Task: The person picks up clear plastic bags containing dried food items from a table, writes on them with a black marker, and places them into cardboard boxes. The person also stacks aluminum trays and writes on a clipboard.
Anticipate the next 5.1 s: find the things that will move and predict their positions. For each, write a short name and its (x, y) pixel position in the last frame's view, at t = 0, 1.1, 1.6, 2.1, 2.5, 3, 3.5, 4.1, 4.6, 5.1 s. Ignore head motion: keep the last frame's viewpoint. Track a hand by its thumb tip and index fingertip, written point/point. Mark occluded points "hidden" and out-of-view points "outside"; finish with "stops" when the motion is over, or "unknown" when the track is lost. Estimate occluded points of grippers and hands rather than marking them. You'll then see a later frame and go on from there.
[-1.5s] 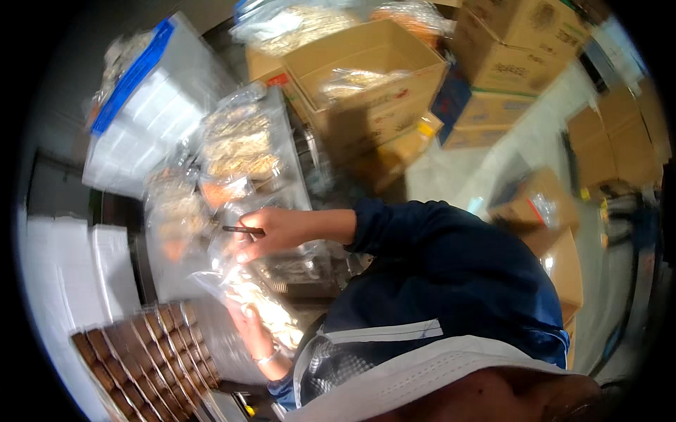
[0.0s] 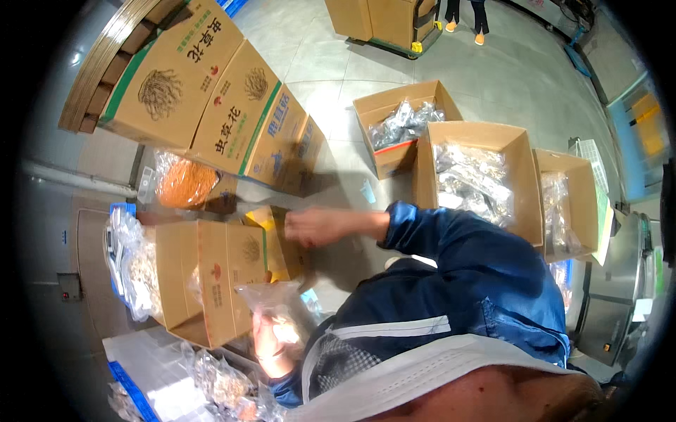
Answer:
black pen-like tool: hidden hidden (410, 149) (420, 162) (370, 99) (316, 44) (334, 20) (362, 68) (468, 109) (575, 153)
clear bag of pale dried strips: (278, 320) (261, 117) (272, 82) (283, 70) (291, 54) (292, 91) (304, 50) (340, 107) (388, 140) (492, 151)
small open cardboard box of dark packets: (407, 127) (410, 120) (411, 129) (477, 107) stops
left hand: (257, 314)/(267, 296) (252, 101)/(266, 109) (272, 67)/(285, 73) (288, 53)/(300, 58) (296, 36)/(303, 42) (287, 75)/(288, 82) (306, 44)/(301, 39) (338, 104)/(343, 73) (400, 128)/(410, 100) (517, 98)/(518, 86)
right hand: (288, 239)/(286, 235) (381, 134)/(386, 138) (407, 159)/(407, 153) (411, 173)/(415, 176) (374, 16)/(374, 17) (318, 47)/(319, 51) (323, 25)/(322, 25) (345, 77)/(347, 84) (440, 114)/(444, 106) (558, 129)/(574, 116)

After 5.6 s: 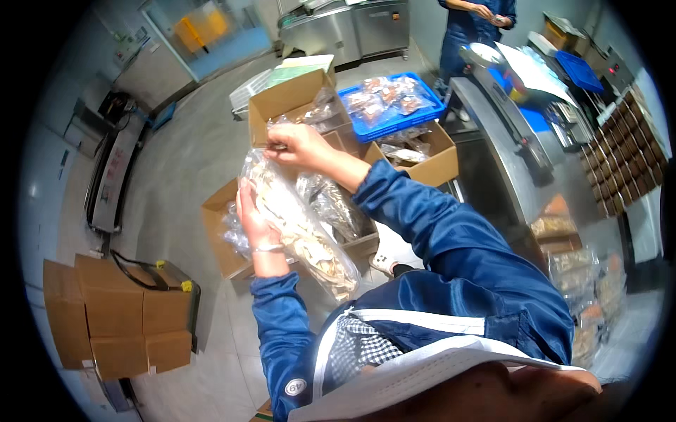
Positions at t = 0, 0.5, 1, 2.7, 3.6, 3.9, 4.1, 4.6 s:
black pen-like tool: (277, 147) (351, 150) (420, 158) (387, 324) (510, 263) (529, 262) (539, 262) (558, 260)
clear bag of pale dried strips: (302, 230) (374, 226) (414, 228) (306, 319) (440, 238) (530, 200) (587, 219) (575, 220)
left hand: (243, 184)/(255, 175) (341, 156)/(348, 165) (409, 141)/(393, 160) (234, 286)/(247, 281) (387, 182)/(392, 177) (543, 174)/(536, 143) (616, 220)/(619, 185) (607, 219)/(615, 212)
right hand: (268, 155)/(276, 146) (369, 158)/(376, 154) (426, 161)/(427, 161) (390, 333)/(385, 324) (506, 268)/(505, 271) (569, 247)/(558, 249) (604, 262)/(598, 260) (553, 259)/(549, 259)

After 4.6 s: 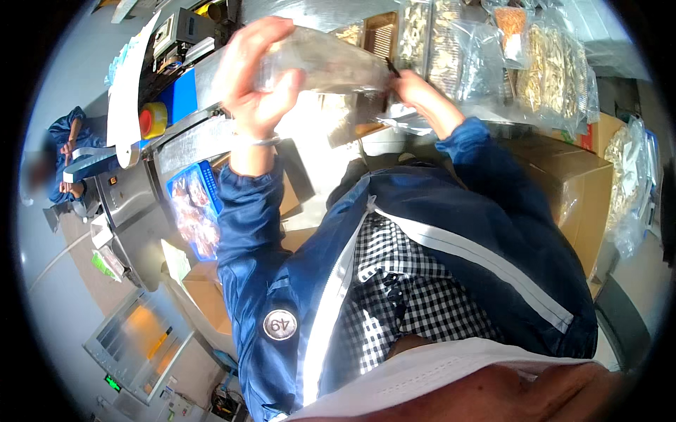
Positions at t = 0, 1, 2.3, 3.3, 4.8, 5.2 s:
black pen-like tool: (392, 69) (407, 90) (451, 12) (443, 56) (209, 278) (224, 331)
clear bag of pale dried strips: (322, 63) (361, 72) (414, 61) (380, 65) hidden hidden
clear bag of dried mushroom slices: (414, 37) (414, 37) (414, 37) (403, 21) (258, 360) (266, 362)
left hand: (309, 71)/(295, 23) (378, 35)/(386, 16) (411, 32)/(404, 29) (412, 46)/(394, 31) (260, 303)/(250, 285) (268, 306)/(261, 300)
right hand: (386, 83)/(385, 84) (393, 96)/(390, 85) (443, 17)/(445, 21) (442, 57)/(441, 53) (221, 289)/(220, 277) (218, 328)/(219, 324)

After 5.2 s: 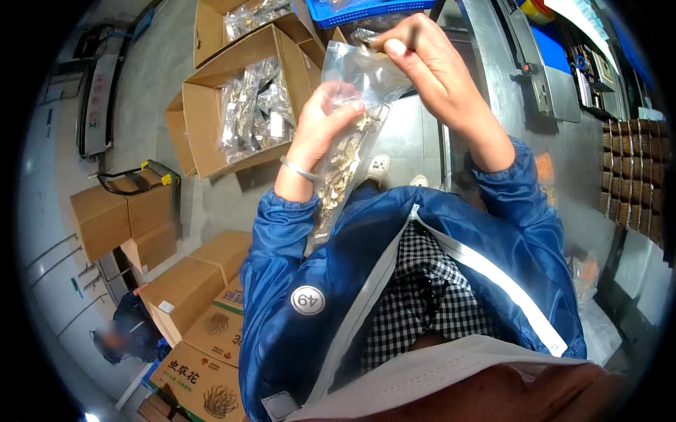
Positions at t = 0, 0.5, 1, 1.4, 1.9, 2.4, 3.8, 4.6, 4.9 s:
black pen-like tool: (372, 43) (429, 97) (470, 66) (471, 98) (426, 124) (375, 60) outside outside (391, 11)
clear bag of dried mushroom slices: (346, 148) (378, 166) (378, 151) (291, 113) (294, 123) (278, 141) (387, 88) (395, 83) (394, 93)
left hand: (361, 107)/(354, 90) (393, 127)/(377, 99) (395, 104)/(375, 77) (191, 91)/(206, 73) (199, 117)/(209, 96) (228, 110)/(231, 98) outside outside outside
right hand: (398, 42)/(384, 38) (406, 105)/(401, 97) (458, 62)/(448, 59) (447, 109)/(444, 103) (402, 135)/(405, 128) (405, 48)/(392, 54) outside (396, 3)/outside (385, 16)/outside

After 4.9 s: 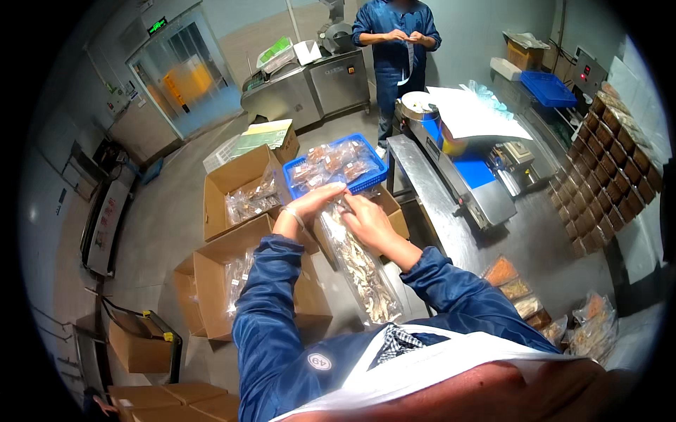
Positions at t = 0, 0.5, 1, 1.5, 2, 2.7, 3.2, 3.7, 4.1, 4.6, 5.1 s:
black pen-like tool: (345, 207) (475, 282) (553, 327) hidden hidden (537, 347) (537, 390) (523, 367) (553, 417) (558, 375) (554, 305)
clear bag of dried mushroom slices: (359, 264) (336, 261) (528, 279) (504, 325) (511, 326) (499, 333) (487, 329) hidden hidden hidden (525, 316)
clear bag of brown mushroom caps: hidden hidden hidden hidden hidden (552, 351) (552, 351) (562, 347) (558, 349) (595, 348) (547, 326)
clear bag of dark dried food: hidden hidden hidden (556, 370) (556, 370) (556, 370) (556, 370) (545, 364) (573, 397) hidden hidden
left hand: (342, 184)/(348, 191) (299, 187)/(307, 194) (537, 293)/(553, 267) (523, 358)/(543, 348) (549, 338)/(559, 333) (538, 346)/(537, 343) (529, 344)/(536, 340) (544, 329)/(543, 320) (539, 341)/(544, 320) (558, 329)/(565, 318) (501, 306)/(504, 289)
right hand: (342, 212)/(346, 196) (403, 311)/(402, 297) (540, 327)/(544, 322) (519, 333)/(515, 331) (518, 335)/(510, 338) (532, 345)/(529, 348) (534, 379)/(533, 386) (523, 362)/(516, 367) (553, 406)/(546, 408) (583, 379)/(584, 376) (545, 294)/(538, 298)

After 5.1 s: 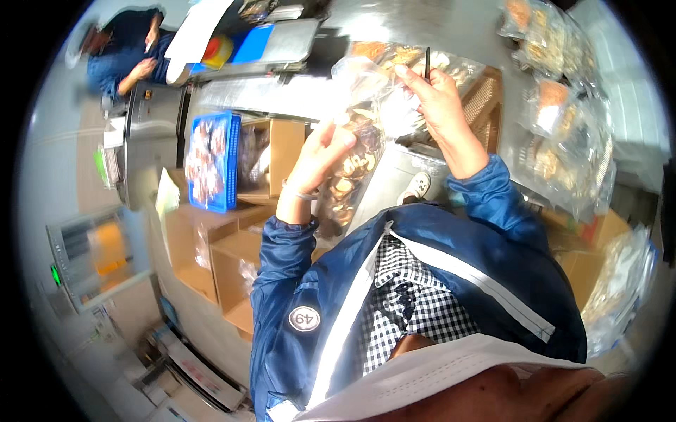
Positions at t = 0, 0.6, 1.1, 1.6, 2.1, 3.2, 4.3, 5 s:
black pen-like tool: (428, 65) (278, 209) (212, 293) (227, 302) (230, 291) hidden hidden (177, 252)
clear bag of brown mushroom caps: (352, 153) (265, 330) (262, 336) (254, 340) (251, 324) (233, 327) (213, 308) (233, 301)
left hand: (353, 136)/(353, 110) (278, 291)/(274, 267) (262, 313)/(253, 301) (264, 313)/(255, 304) (210, 361)/(208, 347) (231, 316)/(221, 307) (174, 290)/(166, 276) (190, 284)/(184, 273)
right hand: (397, 69)/(398, 79) (223, 219)/(234, 215) (211, 301)/(219, 298) (224, 307)/(225, 303) (228, 297)/(235, 298) (186, 305)/(182, 300) (178, 265)/(157, 273) (182, 269)/(176, 259)

